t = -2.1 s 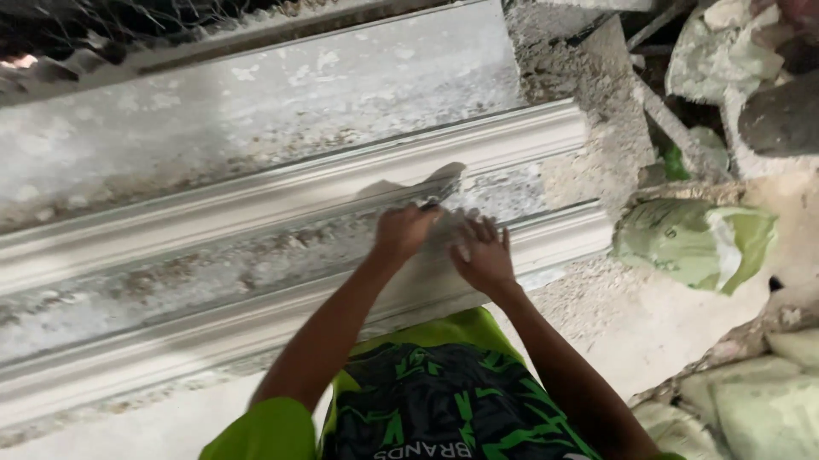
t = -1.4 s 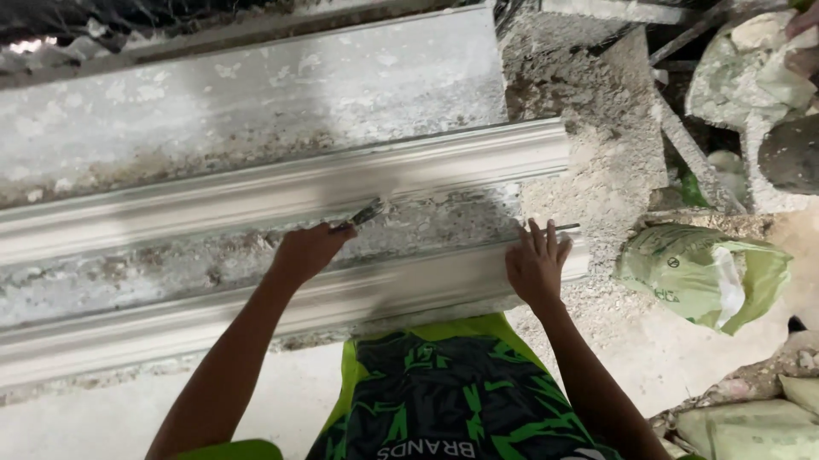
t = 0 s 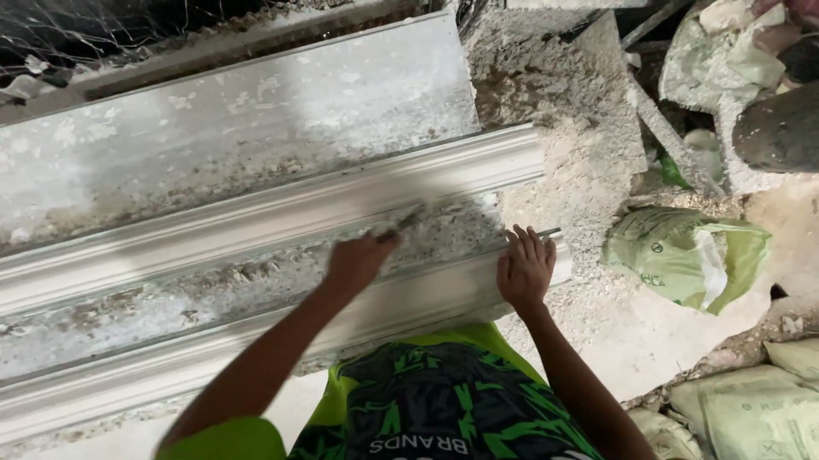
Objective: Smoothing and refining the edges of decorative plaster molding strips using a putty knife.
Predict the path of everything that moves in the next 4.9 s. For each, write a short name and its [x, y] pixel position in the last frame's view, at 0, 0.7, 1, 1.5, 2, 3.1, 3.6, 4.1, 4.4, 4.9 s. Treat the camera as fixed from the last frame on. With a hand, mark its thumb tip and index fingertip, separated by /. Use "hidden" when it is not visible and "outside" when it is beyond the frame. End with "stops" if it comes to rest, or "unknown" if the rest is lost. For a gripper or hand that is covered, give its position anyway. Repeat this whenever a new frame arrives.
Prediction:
metal putty knife with dark handle: [403, 222] [399, 222] [469, 215] [470, 211] [452, 212] [487, 212] [495, 115] [445, 125] [478, 115] [417, 118]
left hand: [383, 250]/[395, 238] [379, 247]/[395, 233] [461, 238]/[470, 224] [462, 233]/[469, 223] [440, 234]/[450, 224] [482, 234]/[489, 226] [467, 128]/[484, 112] [426, 136]/[428, 134] [466, 118]/[454, 121] [414, 113]/[400, 116]
right hand: [506, 254]/[509, 232] [510, 253]/[512, 232] [507, 253]/[510, 236] [506, 256]/[509, 236] [507, 257]/[512, 238] [500, 264]/[504, 245] [500, 271]/[503, 252] [500, 271]/[503, 252] [501, 272]/[505, 256] [504, 272]/[509, 250]

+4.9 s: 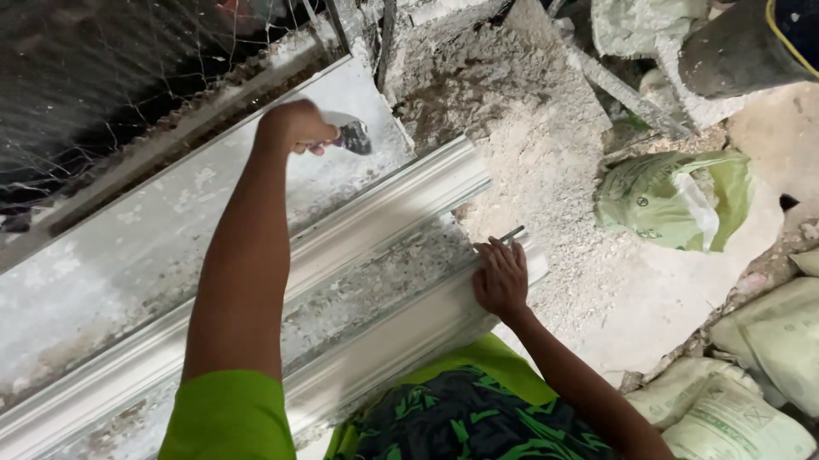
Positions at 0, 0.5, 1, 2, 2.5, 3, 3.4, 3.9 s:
metal putty knife with dark handle: [348, 138] [402, 105] [385, 125] [450, 195] [417, 257] [302, 399] outside outside
left hand: [342, 134]/[332, 141] [388, 111]/[388, 117] [387, 136]/[380, 136] [446, 222]/[448, 223] [408, 287]/[401, 266] [325, 433]/[305, 421] outside outside
right hand: [481, 266]/[478, 243] [479, 265]/[476, 242] [482, 263]/[480, 241] [519, 276]/[531, 255] [501, 276]/[505, 260] [377, 315]/[387, 312] outside outside

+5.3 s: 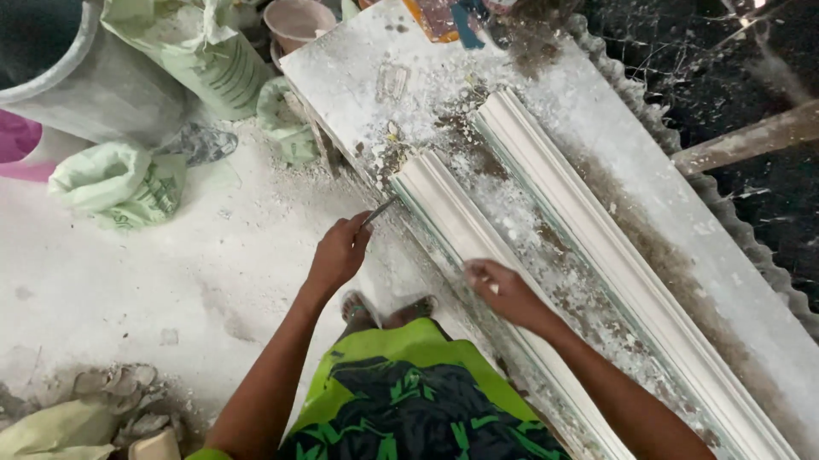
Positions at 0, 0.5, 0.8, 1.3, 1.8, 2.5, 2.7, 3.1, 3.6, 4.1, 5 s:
metal putty knife with dark handle: [377, 212] [391, 162] [397, 157] [400, 156] [396, 159] [395, 151] [400, 151] [410, 146] [413, 146] [408, 145] [414, 130]
left hand: [368, 228]/[369, 213] [378, 176]/[376, 172] [377, 172]/[383, 162] [385, 169]/[382, 174] [374, 170]/[384, 161] [375, 163]/[378, 157] [388, 162]/[381, 162] [388, 155]/[387, 159] [392, 152]/[389, 158] [388, 156]/[386, 153] [422, 154]/[418, 149]
right hand: [470, 277]/[464, 266] [466, 184]/[465, 177] [438, 153]/[438, 147] [408, 134]/[421, 152] [404, 123]/[412, 150] [428, 153]/[436, 160] [435, 152]/[443, 155] [434, 145]/[440, 139] [431, 148]/[435, 142] [433, 150]/[436, 146] [430, 152]/[436, 138]

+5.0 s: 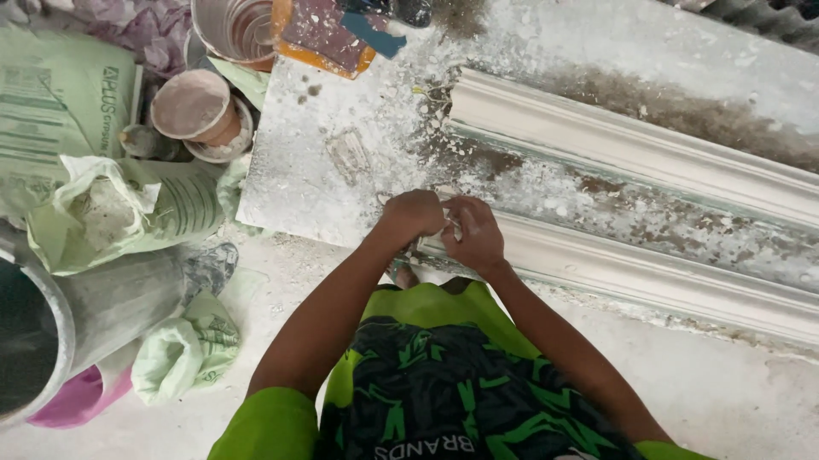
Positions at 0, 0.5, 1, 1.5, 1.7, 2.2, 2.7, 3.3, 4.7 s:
metal putty knife with dark handle: [415, 207] [412, 197] [385, 248] [402, 226] [393, 229] [402, 208] [399, 197] [281, 159] [282, 156]
left hand: [441, 224]/[430, 216] [407, 212]/[402, 219] [372, 281]/[387, 252] [386, 259]/[399, 233] [381, 264]/[391, 238] [393, 241]/[401, 214] [396, 226]/[400, 205] [285, 177]/[286, 171] [281, 177]/[279, 180]

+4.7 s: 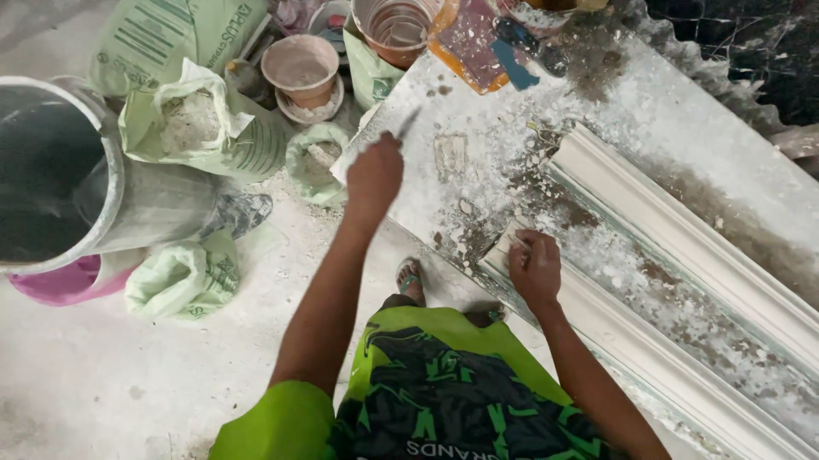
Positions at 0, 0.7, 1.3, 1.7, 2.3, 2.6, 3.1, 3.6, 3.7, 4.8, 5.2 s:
metal putty knife with dark handle: [403, 129] [345, 92] [357, 125] [473, 141] [378, 107] [467, 133] [539, 169] [541, 163] [540, 166] [544, 155] [551, 149]
left hand: [394, 147]/[388, 150] [357, 122]/[353, 119] [352, 138]/[347, 150] [461, 164]/[459, 154] [373, 106]/[380, 100] [468, 155]/[460, 126] [520, 198]/[517, 184] [529, 190]/[524, 176] [526, 193]/[521, 177] [531, 177]/[527, 167] [542, 168]/[533, 169]
right hand: [519, 245]/[522, 238] [519, 246]/[523, 237] [523, 250]/[526, 236] [582, 251]/[591, 236] [586, 234]/[587, 235] [597, 183]/[601, 168] [574, 159]/[553, 138] [564, 168]/[557, 153] [558, 160]/[560, 154] [579, 149]/[575, 146] [577, 141]/[584, 135]

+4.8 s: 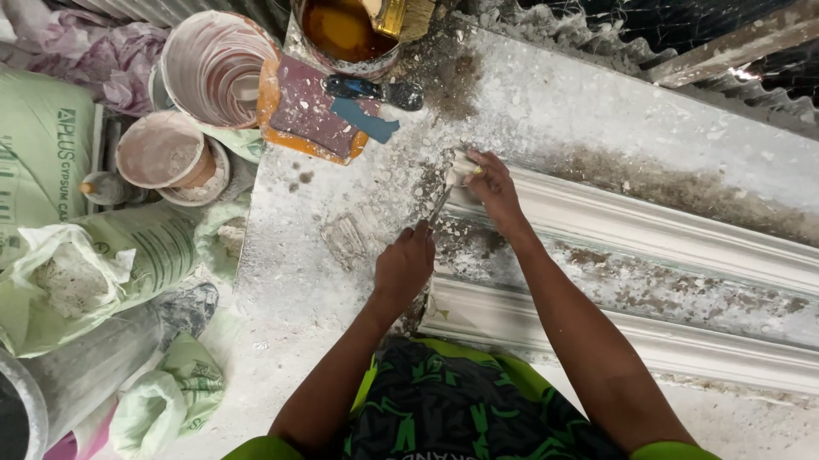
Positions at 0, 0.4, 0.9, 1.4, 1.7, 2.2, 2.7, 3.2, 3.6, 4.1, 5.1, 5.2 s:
metal putty knife with dark handle: [435, 208] [439, 199] [443, 186] [443, 184] [446, 172] [441, 179] [443, 138] [424, 186] [428, 167] [430, 147] [486, 95] [497, 69]
left hand: [431, 238]/[424, 224] [438, 224]/[431, 224] [437, 217]/[430, 212] [434, 209]/[425, 209] [440, 188]/[431, 191] [446, 163]/[440, 169] [433, 158]/[422, 156] [403, 222]/[417, 199] [417, 198]/[427, 175] [412, 178]/[424, 159] [477, 120]/[482, 110] [491, 91]/[494, 82]
right hand: [468, 176]/[464, 171] [463, 174]/[467, 161] [461, 173]/[465, 168] [467, 175]/[470, 175] [468, 176]/[470, 176] [469, 177]/[472, 174] [470, 175]/[470, 171] [469, 174]/[472, 172] [469, 173]/[472, 172] [471, 174]/[473, 172] [546, 215]/[560, 194] [545, 216]/[558, 194]

